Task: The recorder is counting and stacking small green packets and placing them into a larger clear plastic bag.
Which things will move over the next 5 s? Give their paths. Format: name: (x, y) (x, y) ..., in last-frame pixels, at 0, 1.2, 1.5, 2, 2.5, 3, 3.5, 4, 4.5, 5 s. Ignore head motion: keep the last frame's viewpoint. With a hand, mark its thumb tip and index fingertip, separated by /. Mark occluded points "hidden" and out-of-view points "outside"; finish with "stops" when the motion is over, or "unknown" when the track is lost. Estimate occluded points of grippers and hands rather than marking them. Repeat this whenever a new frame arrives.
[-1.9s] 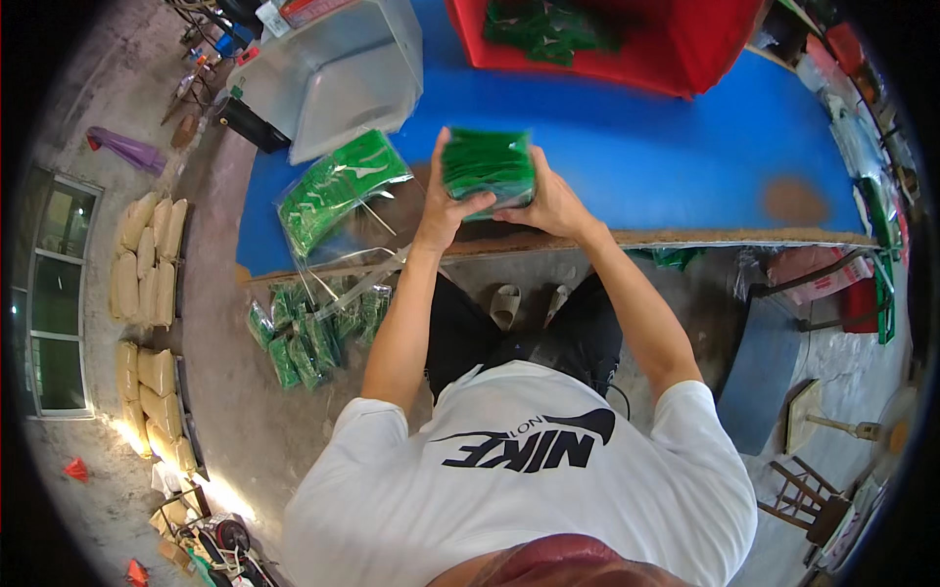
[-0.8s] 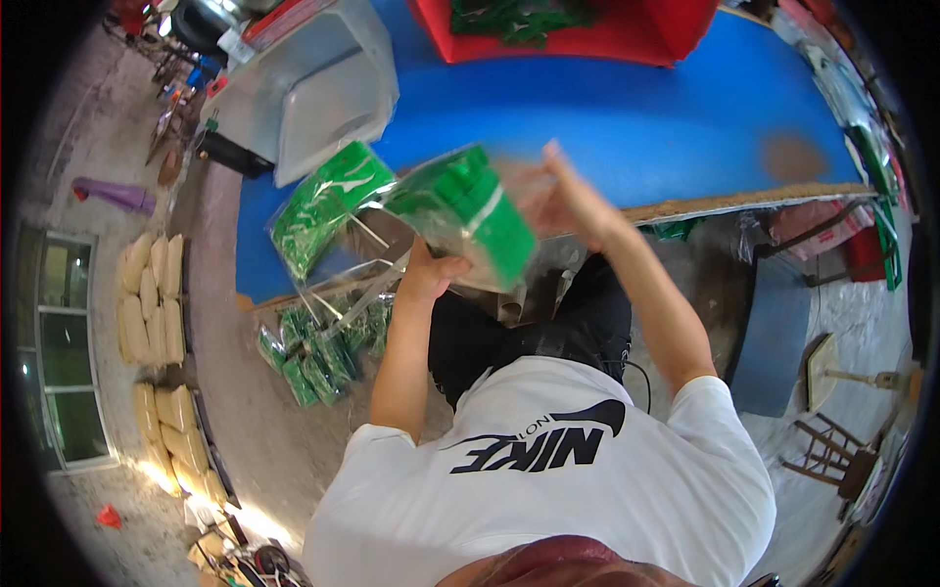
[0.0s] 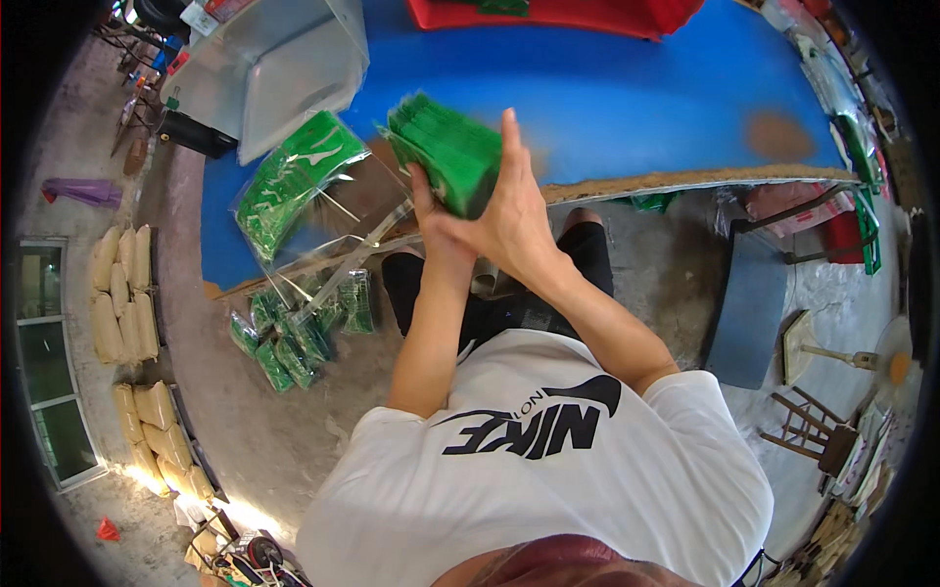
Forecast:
stack of green packets: (445, 153) (480, 125) (476, 123) (465, 122) (445, 134) (453, 151) (474, 146) (477, 140) (475, 128) (476, 139)
left hand: (407, 167)/(449, 135) (496, 165)/(441, 94) (492, 170)/(464, 109) (486, 175)/(478, 130) (416, 164)/(456, 128) (408, 176)/(455, 137) (439, 171)/(474, 135) (497, 163)/(472, 112) (488, 175)/(482, 135) (426, 139)/(452, 123)
right hand: (447, 213)/(529, 110) (489, 172)/(507, 101) (492, 180)/(506, 101) (482, 189)/(503, 94) (486, 203)/(539, 79) (490, 194)/(512, 165) (518, 160)/(532, 132) (490, 186)/(502, 112) (492, 185)/(502, 125) (476, 170)/(530, 118)

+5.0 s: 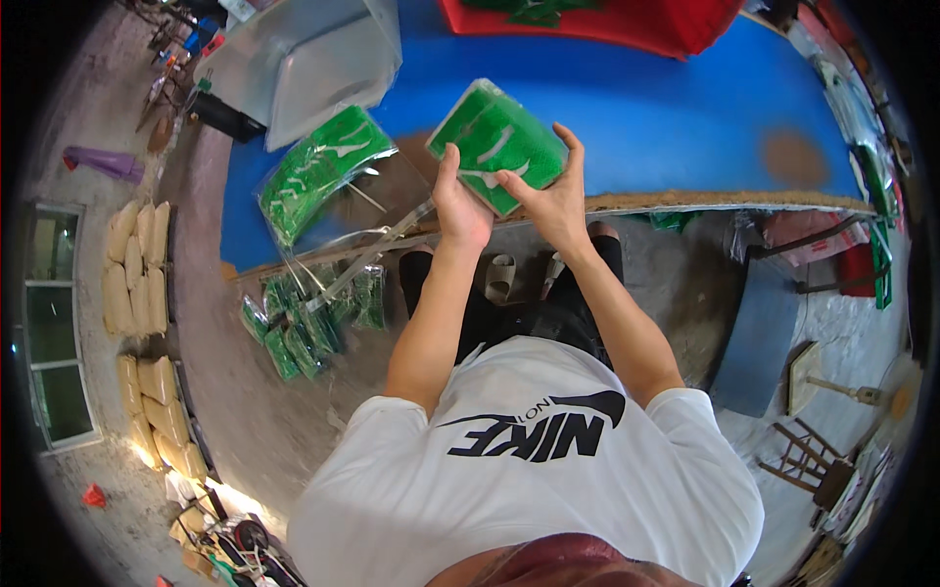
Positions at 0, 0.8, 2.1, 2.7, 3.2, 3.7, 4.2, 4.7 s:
stack of green packets: (496, 147) (485, 235) (464, 179) (445, 176) (459, 167) (482, 170) (467, 186) (431, 206)
left hand: (449, 144)/(474, 130) (408, 206)/(405, 176) (478, 218)/(460, 192) (401, 198)/(460, 171) (420, 184)/(473, 169) (433, 210)/(464, 181) (429, 207)/(462, 179) (407, 229)/(442, 188)
right hand: (496, 177)/(550, 130) (495, 232)/(502, 186) (486, 199)/(520, 160) (573, 164)/(544, 170) (560, 198)/(552, 169) (525, 217)/(518, 156) (534, 221)/(520, 174) (526, 230)/(534, 173)

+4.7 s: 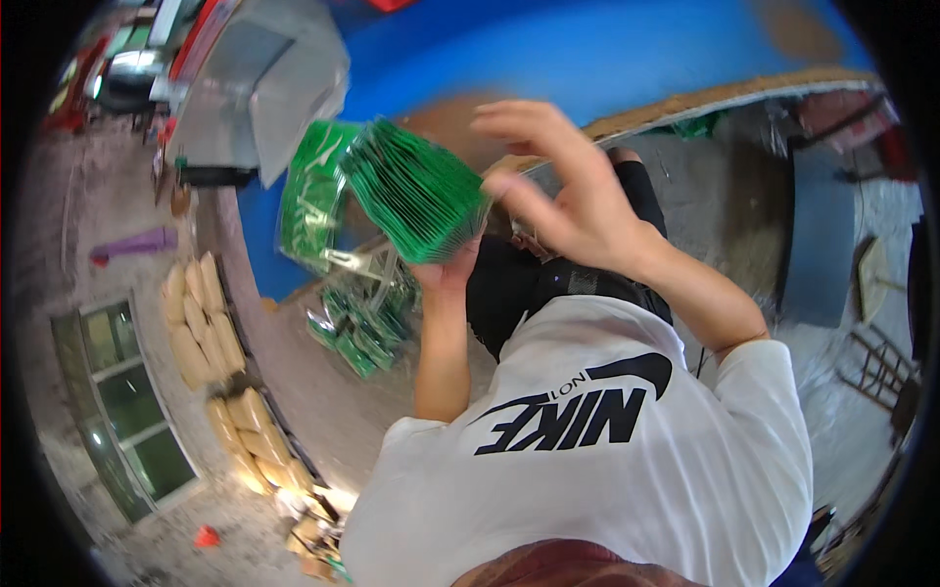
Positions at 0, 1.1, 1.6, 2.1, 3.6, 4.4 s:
stack of green packets: (416, 191) (433, 192) (452, 212) (489, 210) (421, 223) (428, 227)
left hand: (398, 222)/(424, 169) (397, 209)/(422, 168) (424, 205)/(462, 174) (464, 198)/(502, 180) (417, 202)/(442, 183) (416, 209)/(443, 187)
right hand: (495, 196)/(484, 130) (465, 232)/(472, 144) (456, 266)/(405, 199) (464, 84)/(438, 148) (485, 227)/(477, 195) (491, 239)/(496, 214)

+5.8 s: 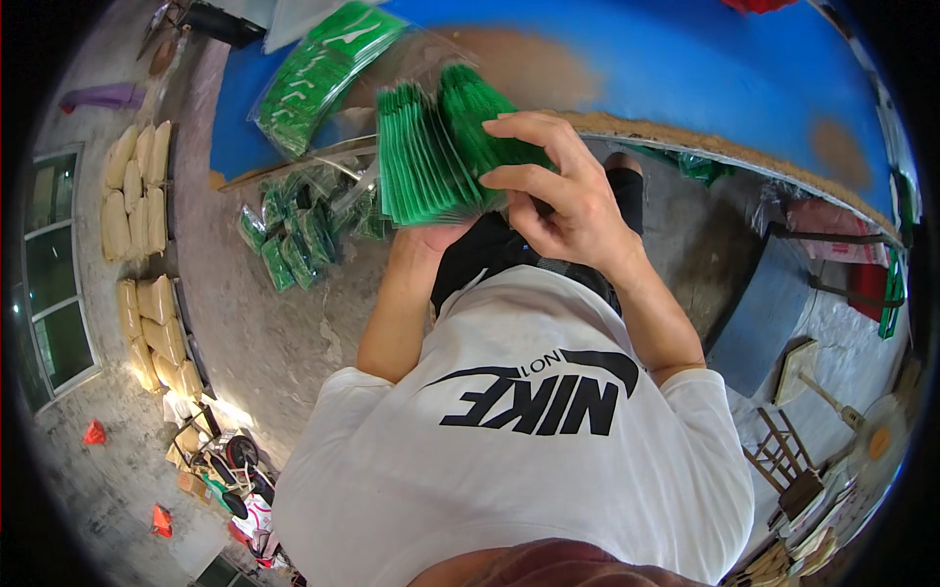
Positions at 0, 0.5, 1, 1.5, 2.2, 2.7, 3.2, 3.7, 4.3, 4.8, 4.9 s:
stack of green packets: (452, 147) (449, 147) (451, 147) (450, 142) (435, 155) (438, 143) (503, 149) (479, 156) (475, 154) (489, 91) (511, 85)
single green packet: hidden hidden hidden hidden hidden hidden outside outside (568, 61) (490, 57) (514, 67)
left hand: (426, 132)/(469, 116) (429, 137)/(468, 120) (429, 147)/(464, 128) (425, 145)/(463, 126) (378, 157)/(446, 124) (393, 158)/(447, 132) (461, 178)/(485, 150) (424, 187)/(468, 163) (451, 180)/(465, 156) (491, 88)/(510, 74) (462, 76)/(511, 65)
right hand: (509, 198)/(496, 180) (497, 191)/(496, 175) (485, 212)/(486, 190) (479, 208)/(457, 201) (447, 238)/(456, 210) (470, 210)/(459, 196) outside outside (575, 105)/(574, 59) (521, 125)/(528, 88) (532, 114)/(538, 84)

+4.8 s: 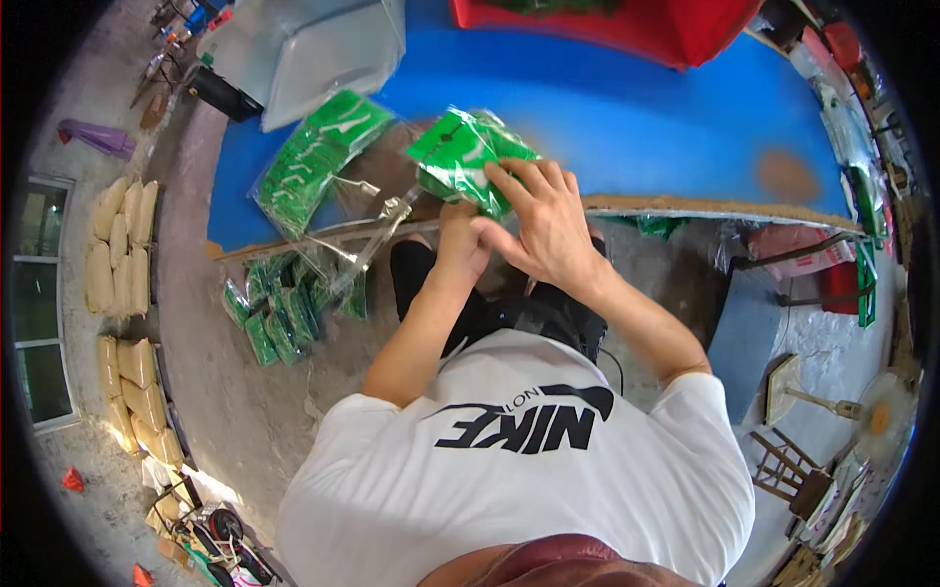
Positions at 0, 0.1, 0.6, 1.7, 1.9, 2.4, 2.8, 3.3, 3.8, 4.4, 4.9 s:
stack of green packets: (467, 179) (486, 173) (512, 148) (536, 216) (532, 231) (522, 201) (407, 217) (389, 202) (423, 148) (408, 173) (368, 183)
clear plastic bag of green packets: (335, 179) (335, 179) (335, 179) (335, 179) (335, 179) (335, 179) (331, 170) (340, 173) (354, 170) (385, 161) (396, 158)
left hand: (469, 176)/(484, 162) (444, 166)/(484, 153) (512, 190)/(490, 131) (504, 215)/(505, 187) (495, 233)/(522, 213) (413, 171)/(425, 118) (360, 154)/(354, 147) (396, 125)/(389, 121) (424, 119)/(417, 118) (411, 120)/(385, 88) (350, 189)/(344, 145)
right hand: (497, 209)/(502, 177) (505, 199)/(509, 171) (523, 191)/(527, 112) (550, 154)/(514, 182) (527, 200)/(517, 195) (531, 178)/(518, 178) (401, 193)/(398, 194) (365, 143)/(358, 156) (451, 113)/(392, 129) (418, 128)/(399, 134) (379, 139)/(369, 147)

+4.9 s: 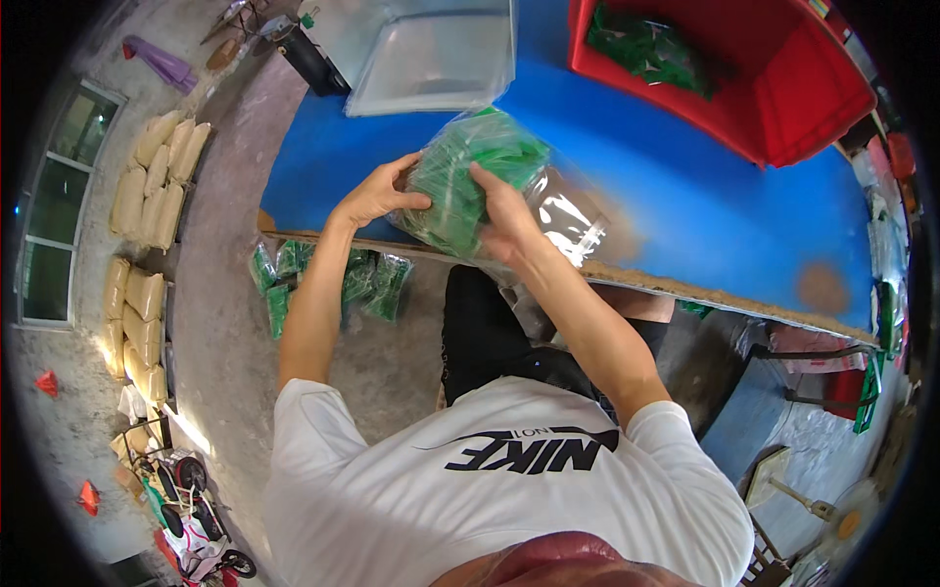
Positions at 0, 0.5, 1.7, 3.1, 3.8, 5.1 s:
stack of green packets: (452, 205) (453, 203) (472, 218) hidden hidden hidden
clear plastic bag of green packets: (482, 185) (503, 194) (505, 207) (504, 206) (484, 183) (417, 168)
pile of loose green packets: (649, 51) (649, 51) (649, 51) (649, 51) (646, 60) (660, 141)
left hand: (431, 205)/(431, 157) (448, 192)/(442, 148) (479, 174)/(474, 123) (506, 221)/(510, 157) (472, 248)/(476, 190) (618, 200)/(596, 119)
right hand: (475, 165)/(460, 168) (471, 156)/(443, 166) (564, 154)/(551, 174) (554, 283)/(546, 286) (618, 32)/(635, 13) (704, 98)/(726, 101)

